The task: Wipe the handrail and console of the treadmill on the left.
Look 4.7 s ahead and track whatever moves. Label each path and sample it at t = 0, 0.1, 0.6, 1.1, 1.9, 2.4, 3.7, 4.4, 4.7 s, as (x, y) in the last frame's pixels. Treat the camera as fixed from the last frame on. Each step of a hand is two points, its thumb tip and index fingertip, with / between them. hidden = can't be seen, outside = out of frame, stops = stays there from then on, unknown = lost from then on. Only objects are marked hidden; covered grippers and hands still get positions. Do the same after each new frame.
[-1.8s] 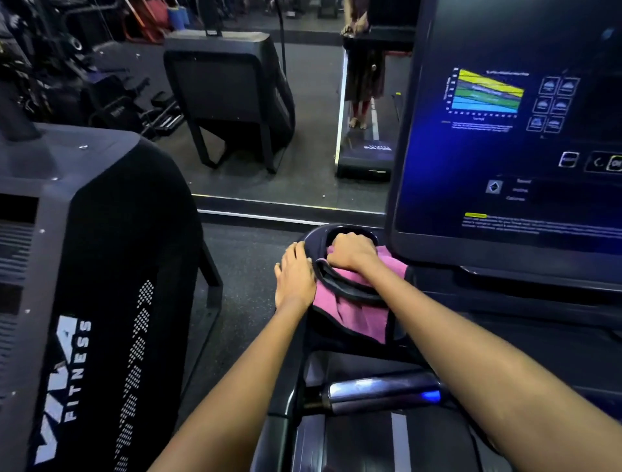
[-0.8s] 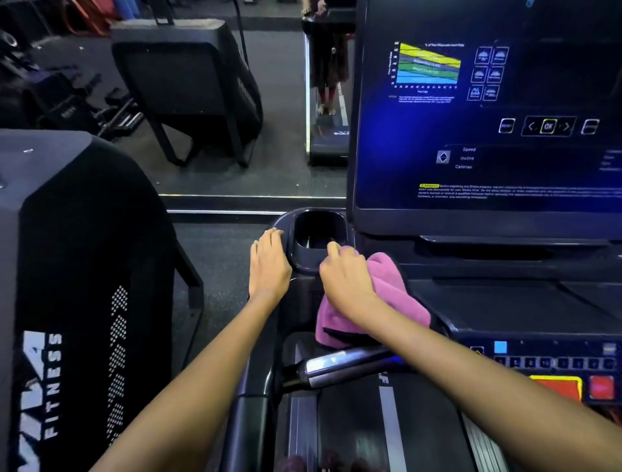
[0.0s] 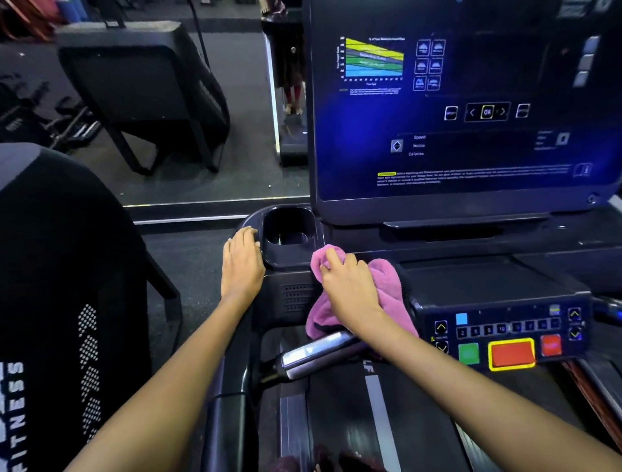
pink cleaning cloth with black trim: (362, 294) (362, 295) (352, 299) (323, 297) outside outside outside (598, 276) outside
left hand: (251, 243)/(253, 236) (253, 244)/(255, 234) (260, 250)/(266, 243) (316, 243)/(326, 249) outside outside (605, 247)/(571, 226) (598, 287)/(547, 282) (587, 295)/(546, 279)
right hand: (344, 317)/(338, 290) (342, 310)/(342, 284) (316, 286)/(313, 263) (307, 286)/(305, 254) outside outside (596, 241)/(579, 229) (568, 257)/(547, 249) (596, 256)/(571, 250)

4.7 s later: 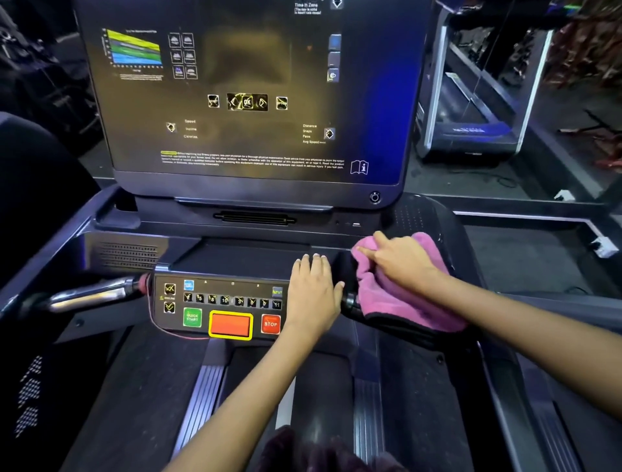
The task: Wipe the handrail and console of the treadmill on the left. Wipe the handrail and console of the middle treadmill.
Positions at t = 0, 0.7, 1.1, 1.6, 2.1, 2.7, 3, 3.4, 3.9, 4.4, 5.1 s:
pink cleaning cloth with black trim: (403, 284) (393, 283) (417, 294) (406, 293) (389, 373) outside hidden hidden hidden hidden hidden
left hand: (338, 288)/(318, 270) (340, 279)/(324, 258) (346, 269)/(327, 261) (412, 248)/(409, 252) (399, 298)/(407, 293) outside unknown
right hand: (372, 256)/(364, 248) (371, 265)/(357, 249) (399, 254)/(385, 233) (415, 237)/(431, 233) (421, 315)/(417, 338) outside unknown

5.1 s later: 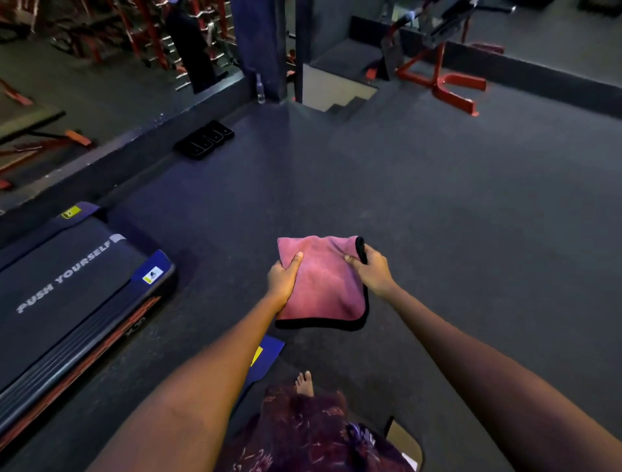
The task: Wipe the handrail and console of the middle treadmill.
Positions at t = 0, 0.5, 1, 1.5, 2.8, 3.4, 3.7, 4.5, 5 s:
pink cleaning cloth with black trim: (323, 280) (313, 222) (304, 206) (249, 158) (118, 171) (2, 198) outside outside outside
left hand: (299, 253)/(296, 262) (292, 201)/(290, 209) (289, 193)/(286, 198) (232, 148)/(229, 154) (102, 173)/(104, 181) outside outside outside outside
right hand: (347, 257)/(350, 247) (328, 201)/(329, 195) (315, 191)/(314, 187) (252, 141)/(249, 139) (104, 155)/(97, 158) outside outside outside outside

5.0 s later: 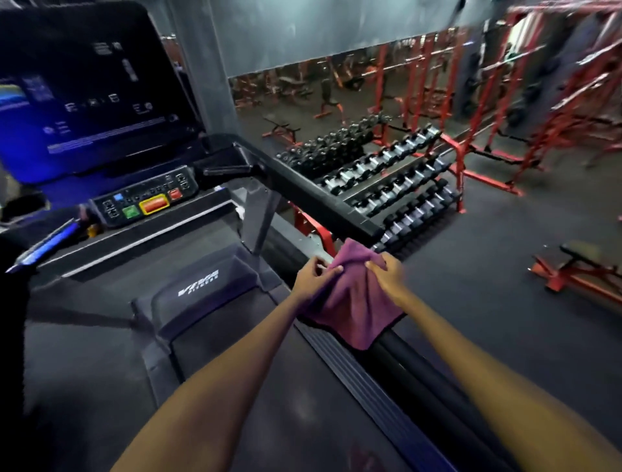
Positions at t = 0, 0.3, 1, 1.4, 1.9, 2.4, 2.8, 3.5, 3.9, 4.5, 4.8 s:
pink cleaning cloth with black trim: (355, 295) (379, 254) (369, 243) (370, 246) (371, 245) (365, 243) (361, 241) (358, 234) (355, 234) (351, 233) (327, 221)
left hand: (344, 268)/(329, 272) (358, 232)/(346, 235) (340, 224)/(344, 216) (337, 239)/(347, 210) (337, 238)/(347, 211) (329, 217)/(331, 191) (323, 229)/(330, 192) (322, 227)/(329, 193) (320, 224)/(330, 193) (307, 212)/(323, 184) (304, 211)/(317, 181)
right hand: (366, 266)/(374, 270) (391, 221)/(392, 215) (357, 232)/(362, 222) (368, 226)/(373, 220) (369, 220)/(368, 215) (359, 213)/(363, 209) (357, 212)/(359, 207) (338, 216)/(350, 197) (341, 220)/(339, 206) (346, 209)/(353, 203) (321, 203)/(325, 194)

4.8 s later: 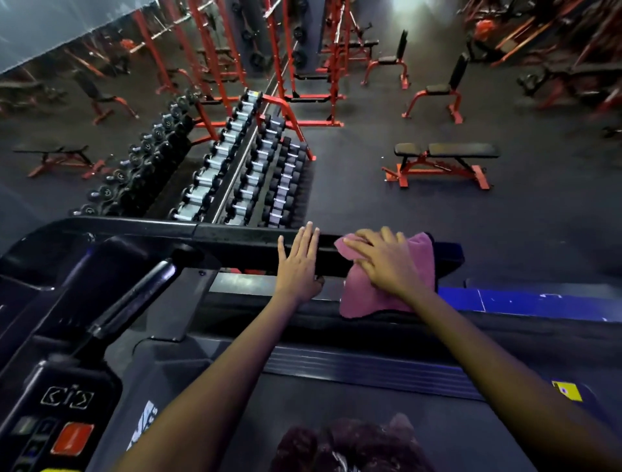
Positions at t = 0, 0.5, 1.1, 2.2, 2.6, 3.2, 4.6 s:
pink cleaning cloth with black trim: (387, 275) (375, 273) (387, 270) (351, 271) (329, 269) (309, 266) (263, 259)
left hand: (320, 277)/(314, 226) (313, 279)/(304, 225) (309, 275)/(303, 225) (260, 273)/(249, 222) (252, 264)/(250, 221) (232, 270)/(226, 220) (210, 262)/(199, 219)
right hand: (357, 256)/(346, 239) (346, 257)/(333, 241) (350, 253)/(335, 235) (324, 235)/(314, 223) (301, 247)/(285, 233) (288, 231)/(282, 224) (231, 230)/(219, 223)

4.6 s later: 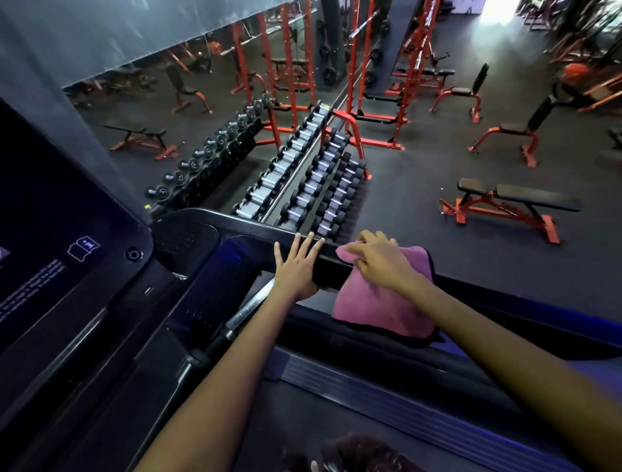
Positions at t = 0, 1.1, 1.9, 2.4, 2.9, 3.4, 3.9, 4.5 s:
pink cleaning cloth with black trim: (385, 292) (396, 296) (432, 316) (471, 338) (499, 349) (502, 352) (522, 355) (494, 351)
left hand: (322, 281)/(319, 235) (319, 277)/(322, 230) (347, 287)/(355, 238) (363, 287)/(357, 241) (435, 306)/(433, 273) (435, 304)/(438, 277) (431, 310)/(441, 277) (423, 314)/(438, 278)
right hand: (356, 254)/(342, 244) (375, 263)/(364, 244) (417, 305)/(410, 277) (470, 318)/(462, 291) (508, 327)/(514, 303) (555, 348)/(575, 349) (571, 356)/(580, 355) (513, 344)/(520, 331)

